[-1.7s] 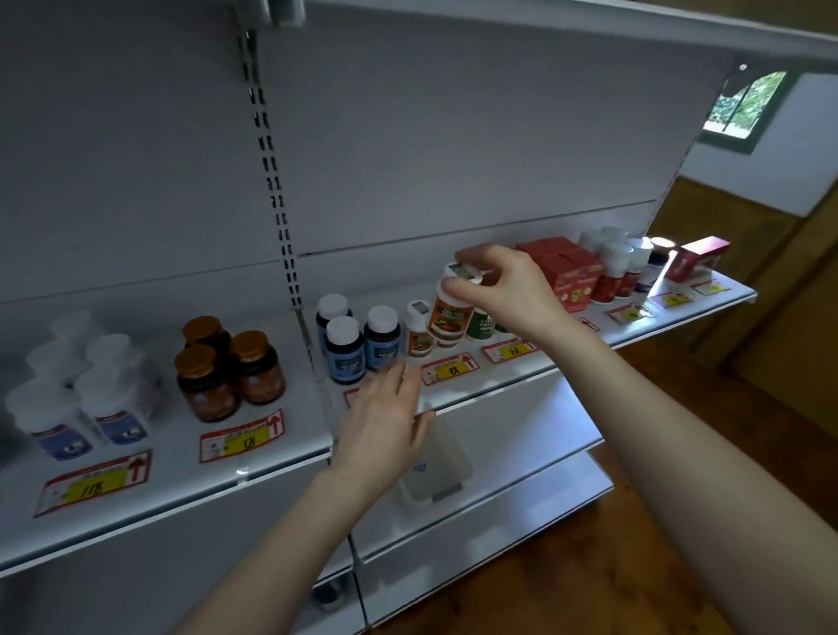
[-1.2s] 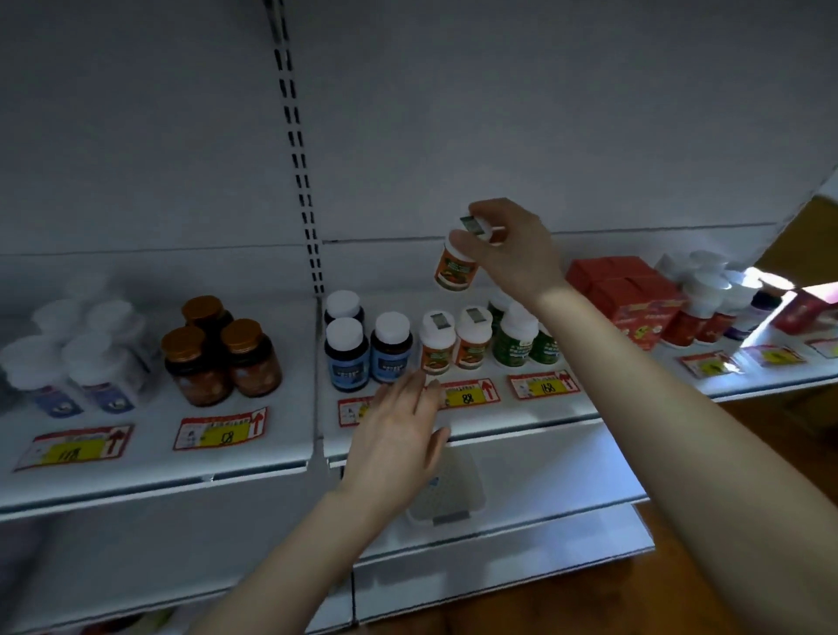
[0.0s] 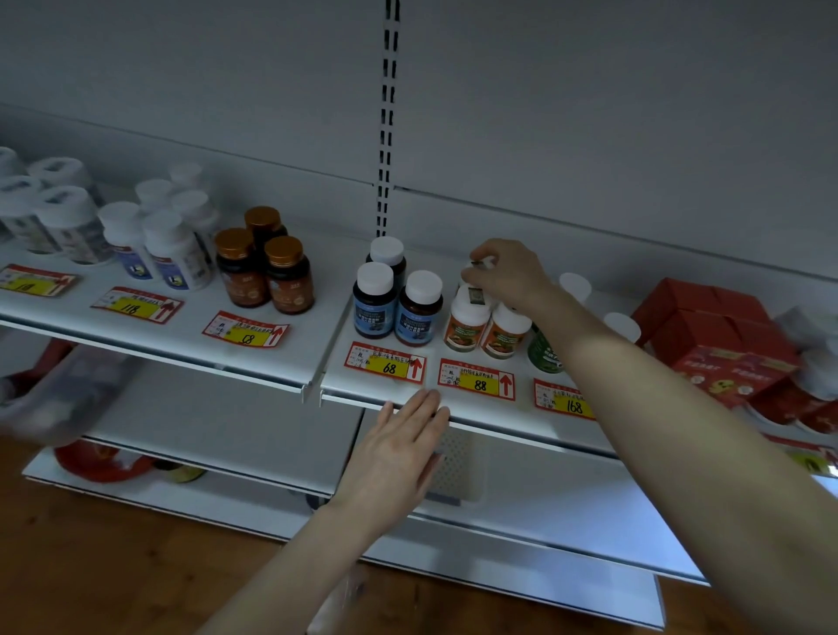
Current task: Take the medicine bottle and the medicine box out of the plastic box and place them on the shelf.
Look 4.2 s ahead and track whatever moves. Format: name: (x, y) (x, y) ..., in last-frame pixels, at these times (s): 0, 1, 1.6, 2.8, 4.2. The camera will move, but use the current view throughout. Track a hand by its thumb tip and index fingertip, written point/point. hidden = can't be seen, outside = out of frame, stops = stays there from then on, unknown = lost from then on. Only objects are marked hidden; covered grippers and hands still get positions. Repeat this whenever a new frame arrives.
white bottle with orange label: (479, 278) (412, 291) stops
white bottle with red label: hidden hidden (12, 394) (12, 394) outside
left hand: (430, 464)/(439, 415) (115, 457)/(125, 424) outside outside outside
right hand: (463, 268)/(468, 251) (45, 277)/(73, 260) outside outside outside

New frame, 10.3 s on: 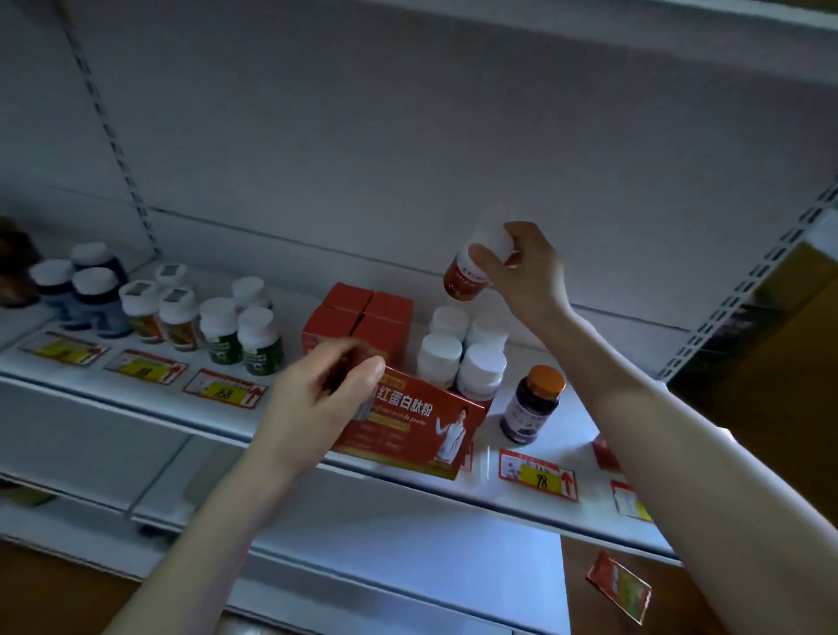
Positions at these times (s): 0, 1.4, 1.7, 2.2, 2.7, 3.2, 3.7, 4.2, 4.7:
white bottle with red label: (477, 264) (457, 300) stops
dark red medicine box with doctor picture: (409, 420) (392, 394) (391, 341) (423, 350) (676, 350) (711, 377) (658, 398) (654, 397) (659, 408)
left hand: (375, 362)/(385, 357) (365, 341)/(371, 334) (327, 290)/(346, 294) (358, 294)/(372, 290) (608, 340)/(594, 304) (646, 526)/(629, 485) (623, 547)/(593, 513) (634, 539)/(591, 511) (631, 543)/(599, 506)
right hand: (474, 243)/(499, 224) (447, 275)/(466, 256) (433, 286)/(428, 293) (478, 319)/(468, 310) (737, 345)/(732, 326) (754, 375)/(763, 355) (703, 410)/(699, 392) (706, 408)/(702, 393) (653, 359)/(637, 354)

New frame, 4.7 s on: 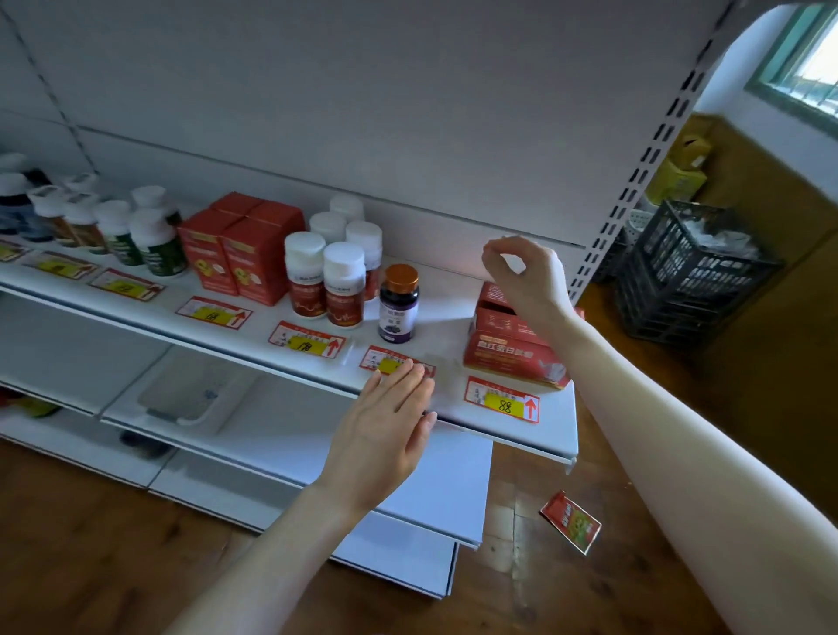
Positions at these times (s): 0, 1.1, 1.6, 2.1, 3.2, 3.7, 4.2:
left hand: (433, 407)/(428, 385) outside outside outside outside outside outside
right hand: (490, 251)/(481, 249) outside outside outside outside outside outside

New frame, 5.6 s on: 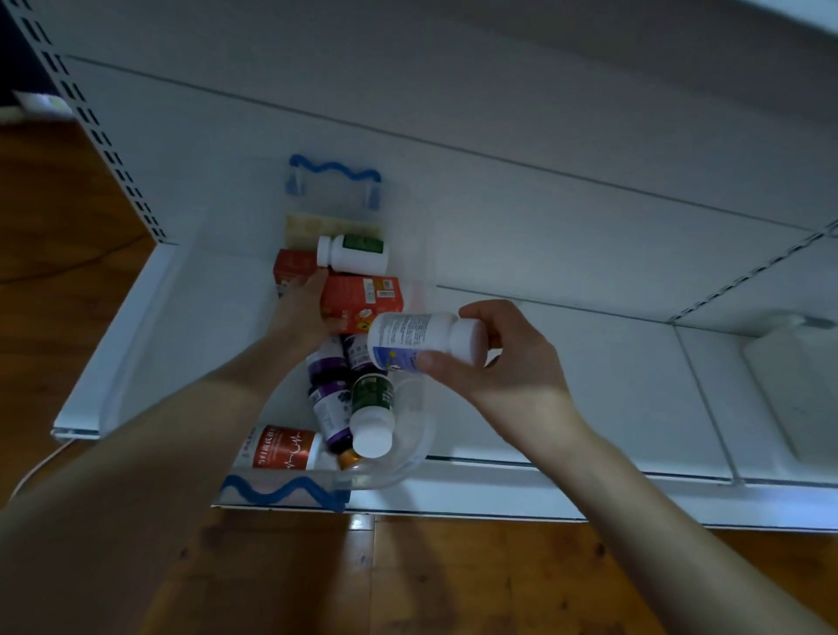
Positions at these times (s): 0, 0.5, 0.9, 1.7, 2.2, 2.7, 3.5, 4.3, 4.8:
white bottle with blue label: (426, 342) (414, 377) (404, 479) hidden hidden hidden outside outside hidden
red medicine box with yellow chick: (360, 301) (324, 306) (254, 353) hidden hidden hidden hidden hidden hidden
left hand: (354, 322)/(334, 275) (315, 317)/(276, 284) (232, 355)/(154, 298) unknown
right hand: (416, 355)/(454, 314) (405, 390)/(440, 346) (394, 500)/(439, 402) unknown

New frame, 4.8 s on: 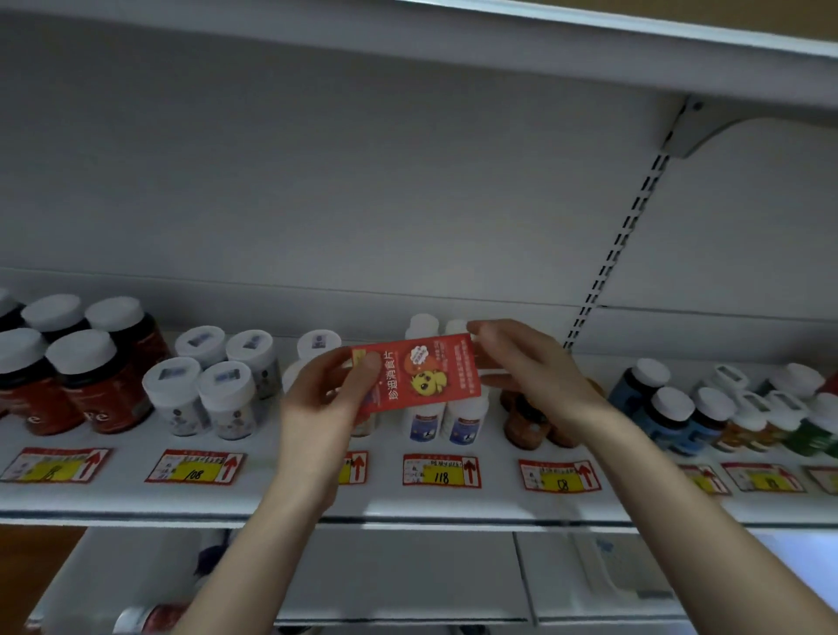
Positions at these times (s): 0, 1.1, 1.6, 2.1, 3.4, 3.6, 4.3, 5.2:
red medicine box with yellow chick: (416, 373) outside outside outside outside outside outside hidden
left hand: (389, 355)/(369, 348) outside outside outside outside outside outside outside
right hand: (481, 331)/(459, 326) outside outside outside outside outside outside outside

